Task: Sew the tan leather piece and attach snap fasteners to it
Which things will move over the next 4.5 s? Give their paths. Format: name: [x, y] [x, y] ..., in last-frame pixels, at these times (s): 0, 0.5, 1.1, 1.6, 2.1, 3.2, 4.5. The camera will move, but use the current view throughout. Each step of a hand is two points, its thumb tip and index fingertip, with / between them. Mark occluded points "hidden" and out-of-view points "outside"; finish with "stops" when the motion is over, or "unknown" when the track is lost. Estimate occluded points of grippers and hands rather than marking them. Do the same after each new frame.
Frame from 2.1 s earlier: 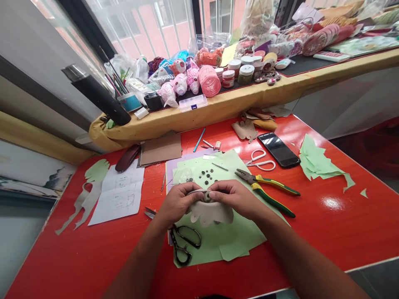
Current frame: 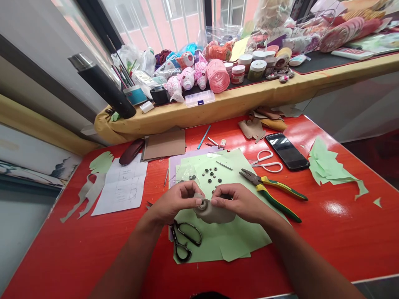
tan leather piece: [214, 213] [220, 217] [207, 190] [211, 191] [216, 196] [218, 195] [216, 188]
left hand: [205, 201]/[200, 198] [205, 207]/[206, 196] [190, 184]/[187, 176] [199, 185]/[195, 181] [204, 192]/[202, 184] [205, 198]/[205, 185] [200, 185]/[198, 180]
right hand: [210, 199]/[215, 207] [213, 200]/[215, 202] [237, 169]/[221, 173] [221, 182]/[209, 192] [217, 192]/[208, 195] [216, 198]/[210, 196] [213, 196]/[207, 184]

